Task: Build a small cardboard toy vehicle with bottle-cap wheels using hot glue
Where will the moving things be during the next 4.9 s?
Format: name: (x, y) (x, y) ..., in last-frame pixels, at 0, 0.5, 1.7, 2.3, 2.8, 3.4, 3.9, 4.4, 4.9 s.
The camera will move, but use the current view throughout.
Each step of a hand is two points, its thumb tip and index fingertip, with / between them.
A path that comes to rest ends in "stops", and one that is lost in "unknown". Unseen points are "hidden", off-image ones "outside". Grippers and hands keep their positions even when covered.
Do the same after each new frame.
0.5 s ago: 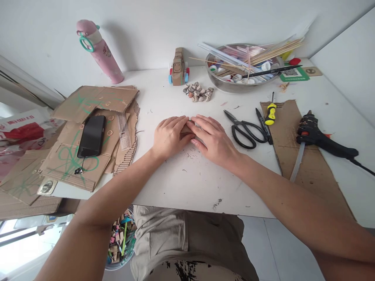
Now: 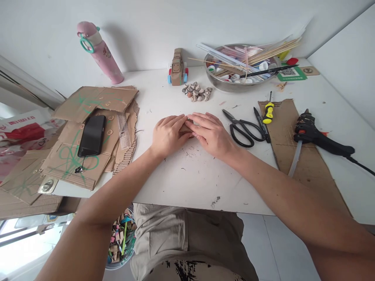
left hand: (185, 131)/(187, 118) (184, 134)/(188, 118) (182, 134)/(181, 134) stops
right hand: (193, 129)/(177, 124) (192, 128)/(177, 125) (193, 129)/(178, 126) (194, 127)/(181, 123) (191, 131)/(180, 122) (190, 131)/(181, 122) (191, 131)/(181, 122) (191, 129)/(184, 127) (200, 126)/(194, 130)

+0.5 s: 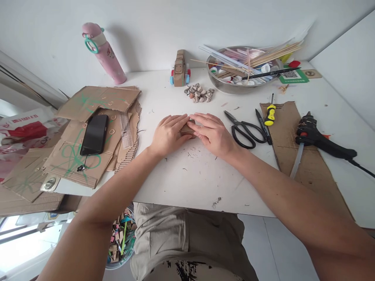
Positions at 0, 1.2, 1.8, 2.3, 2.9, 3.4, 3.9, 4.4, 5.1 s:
left hand: (186, 134)/(190, 119) (184, 134)/(182, 135) (181, 133)/(182, 135) (183, 132)/(181, 135) (188, 131)/(181, 134) (188, 130)/(184, 133) (185, 131)/(184, 133) (184, 131)/(182, 134) (184, 131)/(181, 136)
right hand: (193, 129)/(179, 125) (195, 130)/(180, 126) (195, 128)/(183, 123) (192, 132)/(182, 123) (192, 131)/(183, 123) (193, 131)/(183, 123) (193, 130)/(185, 127) (202, 127)/(196, 131) (197, 130)/(191, 138)

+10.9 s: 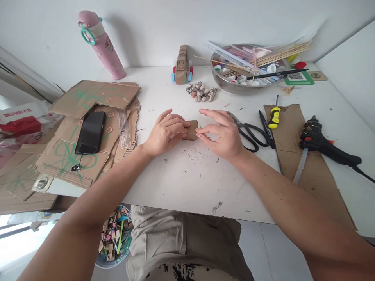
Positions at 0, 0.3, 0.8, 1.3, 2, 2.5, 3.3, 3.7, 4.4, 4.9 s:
small cardboard vehicle with white bottle-cap wheels: (190, 130) (190, 130) (190, 131) (197, 126) (187, 119) (188, 122) (183, 120) stops
left hand: (183, 132)/(184, 135) (185, 132)/(184, 135) (184, 145)/(184, 119) (188, 134)/(191, 120) (187, 131)/(184, 115) (174, 130)/(176, 120) (172, 119)/(170, 107) (184, 129)/(178, 113) (171, 126)/(178, 114) (182, 127)/(183, 112)
right hand: (198, 130)/(193, 135) (197, 130)/(193, 134) (193, 139)/(192, 119) (194, 134)/(195, 117) (200, 129)/(198, 110) (195, 128)/(192, 120) (186, 136)/(190, 116) (195, 126)/(198, 116) (196, 126)/(191, 118) (225, 124)/(227, 121)

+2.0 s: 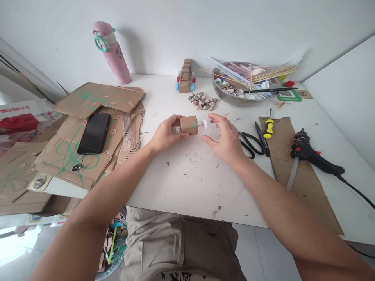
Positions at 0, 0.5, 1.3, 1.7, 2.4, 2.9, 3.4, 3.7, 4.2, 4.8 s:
small cardboard vehicle with white bottle-cap wheels: (189, 125) (189, 127) (184, 125) (188, 126) (188, 125) (187, 125) (180, 121) (182, 122) (185, 123) (189, 125)
black scissors: (243, 138) (243, 138) (243, 138) (243, 138) (243, 138) (243, 138) (239, 137) (231, 129) (209, 141) (209, 143)
left hand: (188, 136)/(186, 120) (175, 134)/(178, 125) (174, 124)/(172, 112) (185, 134)/(180, 118) (173, 130)/(180, 119) (183, 132)/(185, 118) (180, 119)/(180, 120) (185, 126)/(187, 119) (191, 126)/(186, 127) (196, 130)/(188, 129)
right hand: (201, 135)/(200, 116) (196, 134)/(194, 126) (188, 141)/(192, 122) (196, 132)/(199, 123) (197, 132)/(193, 124) (224, 131)/(225, 128) (240, 145)/(249, 149) (219, 135)/(230, 140) (194, 153)/(209, 150) (196, 152)/(210, 152)

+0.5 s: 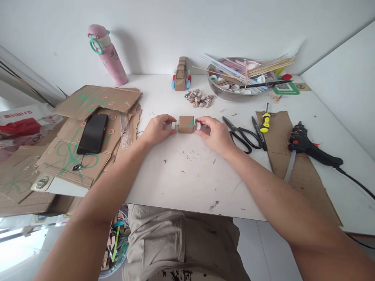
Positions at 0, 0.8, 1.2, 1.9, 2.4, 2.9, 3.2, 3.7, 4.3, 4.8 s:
small cardboard vehicle with white bottle-cap wheels: (186, 125) (181, 123) (185, 124) (185, 123) (184, 123) (176, 119) (177, 119) (180, 120) (183, 122) (182, 122)
black scissors: (239, 133) (239, 133) (239, 133) (239, 133) (239, 133) (235, 133) (224, 124) (203, 137) stops
left hand: (173, 132)/(175, 123) (171, 123)/(169, 111) (183, 132)/(177, 117) (170, 128)/(177, 118) (181, 130)/(182, 116) (175, 116)/(177, 118) (179, 123)/(182, 116) (184, 122)/(181, 125) (189, 126)/(183, 126) (189, 127)/(186, 122)
right hand: (193, 132)/(191, 123) (185, 138)/(188, 119) (193, 129)/(196, 120) (194, 130)/(190, 122) (221, 128)/(222, 125) (237, 141)/(246, 144) (215, 131)/(226, 136) (190, 150)/(206, 147) (191, 149)/(206, 149) (193, 145)/(207, 151)

